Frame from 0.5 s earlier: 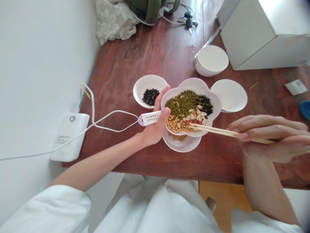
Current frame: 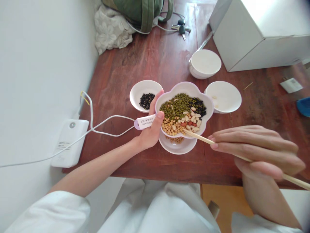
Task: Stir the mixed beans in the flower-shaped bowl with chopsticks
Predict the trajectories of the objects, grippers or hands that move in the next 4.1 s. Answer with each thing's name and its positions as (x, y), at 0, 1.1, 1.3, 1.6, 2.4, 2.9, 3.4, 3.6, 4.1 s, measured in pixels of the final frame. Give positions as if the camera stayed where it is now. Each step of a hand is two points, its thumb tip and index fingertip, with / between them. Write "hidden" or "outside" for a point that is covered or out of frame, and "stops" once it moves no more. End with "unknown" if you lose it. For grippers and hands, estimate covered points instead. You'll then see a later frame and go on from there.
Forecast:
pair of wooden chopsticks: (242, 157) (233, 141) (232, 138) (231, 138) (229, 138) (225, 135) (224, 135) (225, 134) (233, 140)
left hand: (162, 111)/(168, 96) (162, 113)/(165, 93) (162, 112)/(168, 96) (162, 112)/(166, 94) (164, 113)/(174, 105) (164, 112)/(173, 105) (163, 112)/(171, 100) stops
right hand: (267, 185)/(217, 154) (243, 133)/(206, 142) (251, 127)/(211, 141) (244, 128)/(209, 139) (248, 125)/(209, 138) (248, 119)/(210, 135) (247, 119)/(211, 135) (254, 114)/(216, 135) (254, 139)/(210, 139)

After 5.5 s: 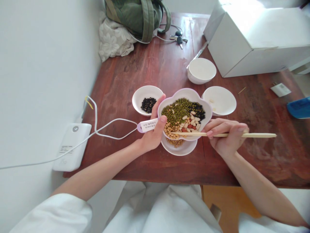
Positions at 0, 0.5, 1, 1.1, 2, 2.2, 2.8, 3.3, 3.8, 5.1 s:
pair of wooden chopsticks: (223, 135) (220, 135) (224, 135) (223, 136) (221, 135) (222, 134) (222, 131) (222, 130) (223, 138) (217, 134)
left hand: (165, 116)/(169, 101) (164, 116)/(172, 104) (165, 116)/(165, 96) (165, 117)/(165, 96) (166, 116)/(168, 99) (165, 116)/(168, 98) (165, 116)/(168, 98) (165, 116)/(167, 99) (163, 115)/(166, 100) (161, 116)/(163, 100)
right hand: (242, 127)/(208, 136) (242, 123)/(208, 136) (241, 128)/(208, 136) (239, 129)/(207, 137) (242, 123)/(209, 135) (244, 121)/(210, 135) (248, 117)/(214, 132) (251, 115)/(215, 130) (239, 139)/(204, 138) (233, 127)/(205, 138)

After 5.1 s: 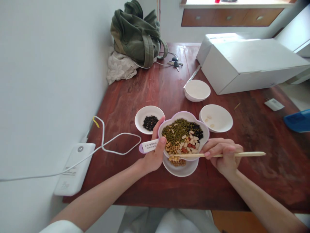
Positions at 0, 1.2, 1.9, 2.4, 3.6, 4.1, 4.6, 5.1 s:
pair of wooden chopsticks: (217, 155) (226, 155) (226, 155) (247, 156) (238, 158) (237, 157) stops
left hand: (163, 137)/(164, 120) (166, 138)/(170, 121) (167, 137)/(168, 118) (166, 136)/(168, 119) (166, 137)/(172, 122) (166, 137)/(172, 122) (166, 137)/(173, 121) (165, 137)/(171, 120)
right hand: (232, 149)/(206, 158) (240, 147)/(211, 154) (237, 146)/(210, 155) (271, 146)/(236, 160) (253, 150)/(219, 157) (256, 148)/(218, 156) (260, 146)/(222, 157) (262, 143)/(224, 156)

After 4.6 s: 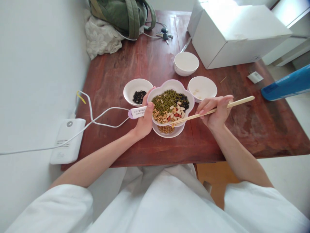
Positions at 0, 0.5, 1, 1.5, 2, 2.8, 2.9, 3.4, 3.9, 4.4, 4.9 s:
pair of wooden chopsticks: (212, 111) (211, 111) (210, 110) (211, 109) (207, 108) (206, 110) (206, 110) (203, 110) (201, 108) stops
left hand: (151, 101)/(159, 89) (151, 102)/(157, 89) (151, 103)/(157, 90) (151, 102)/(157, 88) (151, 102)/(157, 89) (150, 102)/(159, 92) (149, 101)/(159, 92) (154, 102)/(158, 96) (155, 107)/(156, 96) (154, 103)/(157, 94) (150, 103)/(157, 96)
right hand: (230, 96)/(201, 115) (232, 94)/(203, 114) (229, 93)/(203, 115) (232, 89)/(206, 113) (226, 89)/(202, 112) (224, 94)/(197, 114) (222, 95)/(196, 114) (223, 94)/(196, 113) (222, 93)/(196, 113) stops

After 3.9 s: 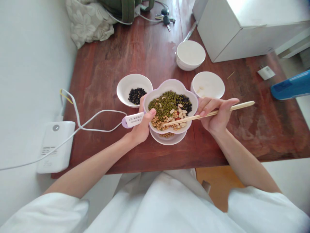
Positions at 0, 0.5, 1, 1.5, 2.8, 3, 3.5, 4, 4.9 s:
pair of wooden chopsticks: (209, 115) (208, 112) (207, 114) (207, 114) (210, 119) (207, 120) (205, 119) (204, 117) (210, 123)
left hand: (154, 110)/(155, 96) (153, 106)/(156, 94) (149, 106)/(157, 96) (149, 106)/(158, 97) (144, 110)/(157, 89) (144, 110)/(157, 89) (145, 109)/(154, 90) (145, 108)/(153, 88) (145, 105)/(159, 85)
right hand: (238, 99)/(202, 118) (237, 97)/(201, 116) (236, 99)/(201, 118) (236, 100)/(201, 118) (226, 124)/(196, 125) (221, 125)/(195, 127) (224, 117)/(195, 125) (214, 117)/(192, 125) (219, 134)/(194, 128)

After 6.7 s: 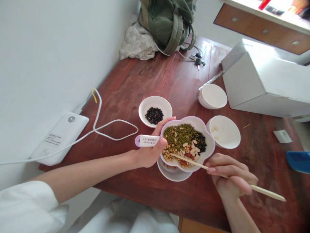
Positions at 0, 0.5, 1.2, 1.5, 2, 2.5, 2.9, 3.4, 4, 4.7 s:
pair of wooden chopsticks: (226, 176) (228, 174) (220, 174) (218, 175) (220, 175) (217, 177) (218, 175) (225, 170) (229, 174) (251, 168)
right hand: (244, 190)/(210, 174) (255, 185)/(213, 174) (238, 184)/(205, 174) (233, 186)/(204, 175) (237, 187)/(207, 174) (226, 191)/(201, 175) (229, 186)/(202, 174) (249, 174)/(214, 171) (240, 184)/(208, 172) (231, 172)/(209, 164)

